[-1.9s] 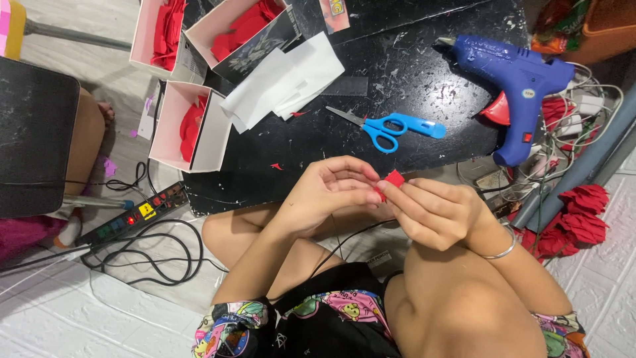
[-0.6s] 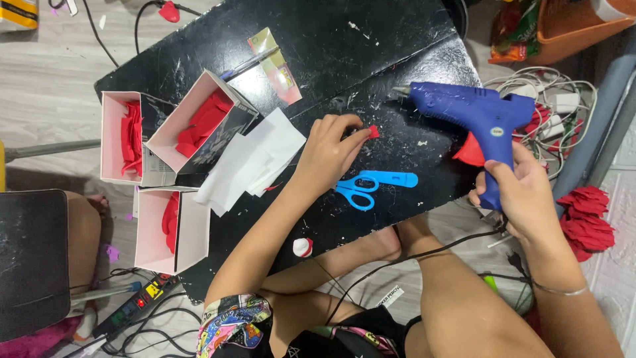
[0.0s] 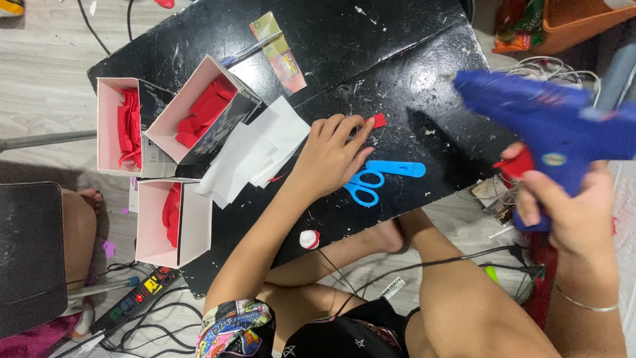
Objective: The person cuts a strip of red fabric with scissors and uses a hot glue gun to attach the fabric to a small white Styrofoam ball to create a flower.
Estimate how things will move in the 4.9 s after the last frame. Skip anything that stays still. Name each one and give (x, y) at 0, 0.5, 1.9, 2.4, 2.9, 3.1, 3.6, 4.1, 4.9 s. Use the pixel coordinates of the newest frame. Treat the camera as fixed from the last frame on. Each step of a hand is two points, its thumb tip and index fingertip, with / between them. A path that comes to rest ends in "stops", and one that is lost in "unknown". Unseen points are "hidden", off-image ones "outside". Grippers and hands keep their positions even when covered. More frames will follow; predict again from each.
large blue hot glue gun: (552, 124) (475, 153) (454, 159) (453, 161) (459, 161) (463, 159) (465, 160) (468, 158) (497, 121)
left hand: (370, 147)/(372, 120) (368, 150)/(365, 127) (362, 125)/(362, 120) stops
right hand: (524, 171)/(533, 159) (459, 182)/(455, 174) (440, 188)/(436, 187) (439, 190)/(434, 192) (442, 188)/(444, 200) (446, 186)/(447, 196) (449, 187)/(450, 201) (453, 186)/(443, 184) (492, 150)/(525, 176)

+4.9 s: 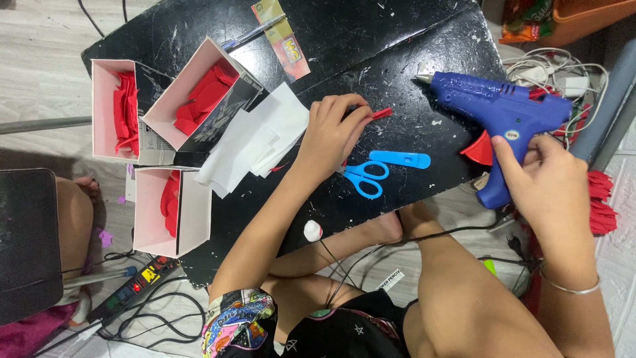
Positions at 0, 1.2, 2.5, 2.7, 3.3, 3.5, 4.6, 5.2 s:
small red fabric strip: (382, 113) (379, 112) (379, 112) (379, 112) (380, 112) (381, 111) (385, 114) (434, 187)
light blue utility cutter: (400, 158) (413, 119) (395, 117) (400, 118) (395, 120) (390, 124) (422, 154) (422, 154)
left hand: (369, 118)/(368, 112) (361, 121)/(362, 113) (353, 117)/(361, 106) (355, 118)/(362, 106) (371, 137)/(372, 124) (365, 132)/(360, 127) (380, 117)/(375, 115) (425, 194)/(432, 171)
right hand: (497, 143)/(531, 169) (421, 142)/(420, 129) (408, 135)/(404, 129) (413, 132)/(409, 127) (407, 135)/(402, 129) (403, 138)/(399, 133) (448, 171)/(443, 156) (435, 191)/(434, 183)

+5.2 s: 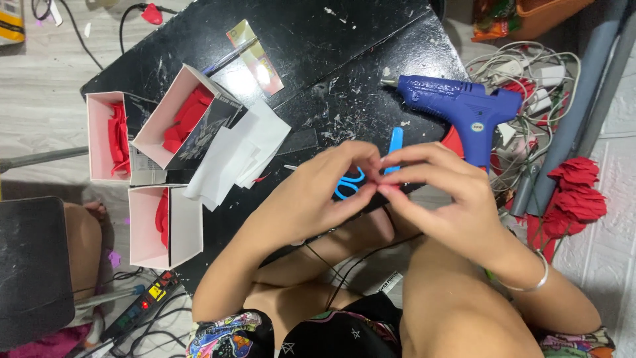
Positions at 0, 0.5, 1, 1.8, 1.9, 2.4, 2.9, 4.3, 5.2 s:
small red fabric strip: (381, 183) (378, 232) (374, 234) (333, 315) (326, 299) (329, 228) (307, 279) (311, 211) (311, 211)
large blue hot glue gun: (466, 107) (466, 107) (466, 107) (466, 107) (466, 107) (466, 107) (466, 107) (462, 106) (464, 145)
white foam ball on wire stem: (294, 235) (294, 235) (294, 235) (294, 235) (294, 235) (294, 235) (286, 258) (293, 281) (214, 277)
left hand: (374, 190)/(376, 169) (348, 254)/(367, 235) (333, 255)/(354, 235) (333, 343)/(325, 347) (332, 334)/(325, 338) (284, 267)/(252, 258) (298, 269)/(287, 268) (296, 293)/(285, 283) (228, 289)/(201, 286)
right hand: (384, 187)/(382, 180) (388, 239)/(393, 230) (386, 241)/(392, 233) (350, 339)/(347, 311) (340, 323)/(339, 309) (327, 238)/(332, 234) (311, 277)/(305, 274) (461, 151)/(468, 154) (499, 228)/(460, 222)

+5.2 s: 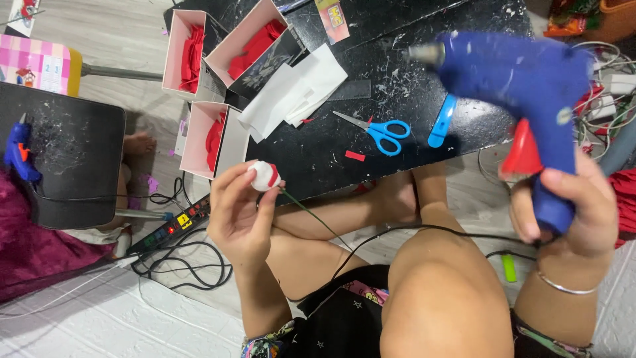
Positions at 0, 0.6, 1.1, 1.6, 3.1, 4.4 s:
large blue hot glue gun: (532, 89) (488, 61) (559, 71) (436, 227) (424, 236) (415, 238)
white foam ball on wire stem: (263, 176) (297, 185) (287, 207) (266, 221) stops
left hand: (273, 190)/(255, 175) (306, 198)/(291, 182) (296, 219)/(281, 205) (289, 231)/(259, 224) (288, 231)/(264, 225) (282, 229)/(261, 229)
right hand: (549, 174)/(507, 172) (499, 123)/(526, 75) (541, 160)/(539, 135) (431, 255)/(423, 225) (417, 263)/(414, 242) (408, 263)/(416, 248)

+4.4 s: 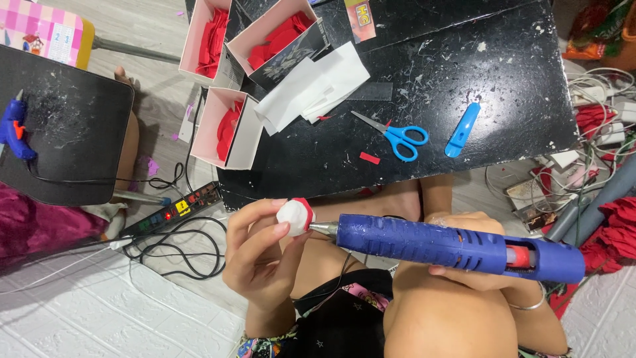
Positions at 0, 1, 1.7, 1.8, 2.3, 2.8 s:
large blue hot glue gun: (454, 248) (456, 247) (538, 67) (527, 75) (526, 84) (526, 84)
white foam ball on wire stem: (294, 217) (295, 218) (307, 228) (312, 231) (317, 241) (312, 278)
left hand: (303, 226)/(284, 224) (295, 230)/(282, 227) (310, 240)/(296, 236) (312, 243)/(299, 237) (318, 252)/(304, 247) (314, 292)/(311, 301)
right hand: (426, 271)/(434, 256) (427, 272)/(434, 259) (518, 94)/(524, 100) (517, 94)/(519, 106) (369, 160)/(382, 155) (371, 174)/(374, 161)

